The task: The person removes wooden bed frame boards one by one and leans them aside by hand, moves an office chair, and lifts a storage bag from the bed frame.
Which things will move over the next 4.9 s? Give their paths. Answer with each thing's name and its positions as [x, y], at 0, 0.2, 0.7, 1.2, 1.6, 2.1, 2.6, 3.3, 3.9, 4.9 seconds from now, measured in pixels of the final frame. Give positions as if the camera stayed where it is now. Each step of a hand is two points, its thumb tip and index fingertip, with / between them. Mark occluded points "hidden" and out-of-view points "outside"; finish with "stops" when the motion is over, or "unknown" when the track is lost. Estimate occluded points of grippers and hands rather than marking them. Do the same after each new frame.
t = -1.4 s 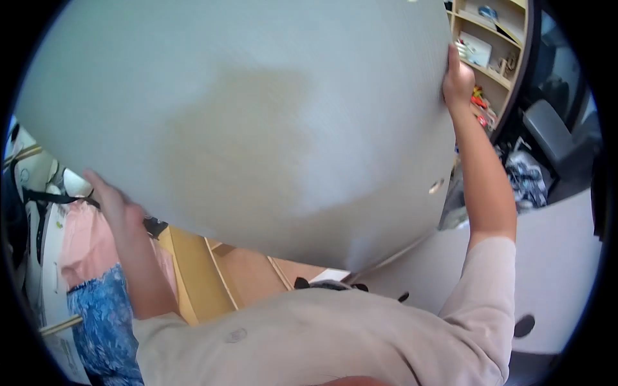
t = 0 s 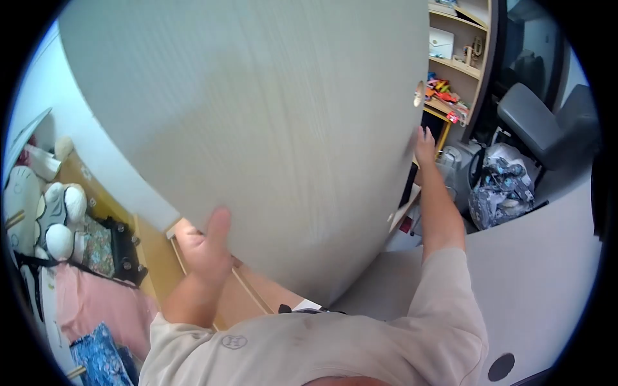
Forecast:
large pale wooden bed board: [275, 121] [288, 121] [375, 143] [478, 137] [524, 215] [535, 265] [532, 289] [527, 305] [520, 305] [481, 311]
left hand: [216, 212]/[222, 200] [235, 192]/[240, 186] [265, 194]/[271, 179] [324, 257]/[326, 192] [384, 314]/[416, 285] [399, 368]/[431, 322] [408, 371]/[444, 337] [418, 377]/[452, 348] [415, 376]/[445, 355] [364, 307]/[378, 284]
right hand: [420, 127]/[425, 127] [417, 135]/[428, 124] [333, 214]/[358, 176] [338, 254]/[365, 222] [406, 310]/[423, 290] [462, 360]/[474, 351] [481, 370]/[489, 363] [488, 379]/[492, 374] [488, 382]/[485, 383] [404, 325]/[406, 335]

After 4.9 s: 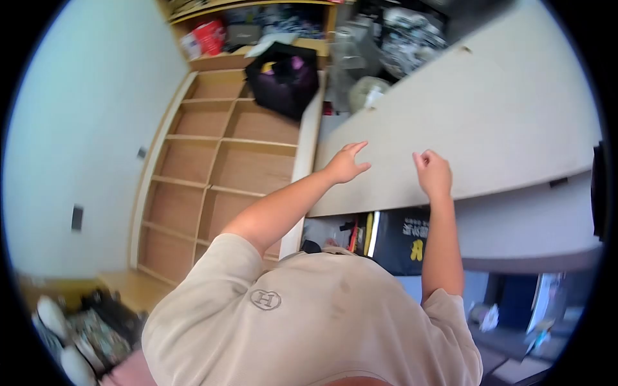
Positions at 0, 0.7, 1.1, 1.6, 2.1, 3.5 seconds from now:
black mesh storage bag: [283, 79] [283, 79] [283, 79] [283, 79] [283, 79] [269, 175]
left hand: [366, 167]/[363, 142] [239, 171]/[227, 162] [287, 127]/[275, 118] [279, 133]/[269, 127] [267, 173]/[258, 172] [219, 204]/[226, 209]
right hand: [417, 155]/[423, 165] [297, 128]/[299, 118] [335, 116]/[337, 107] [298, 96]/[297, 83] [281, 89]/[282, 78] [270, 144]/[266, 142]

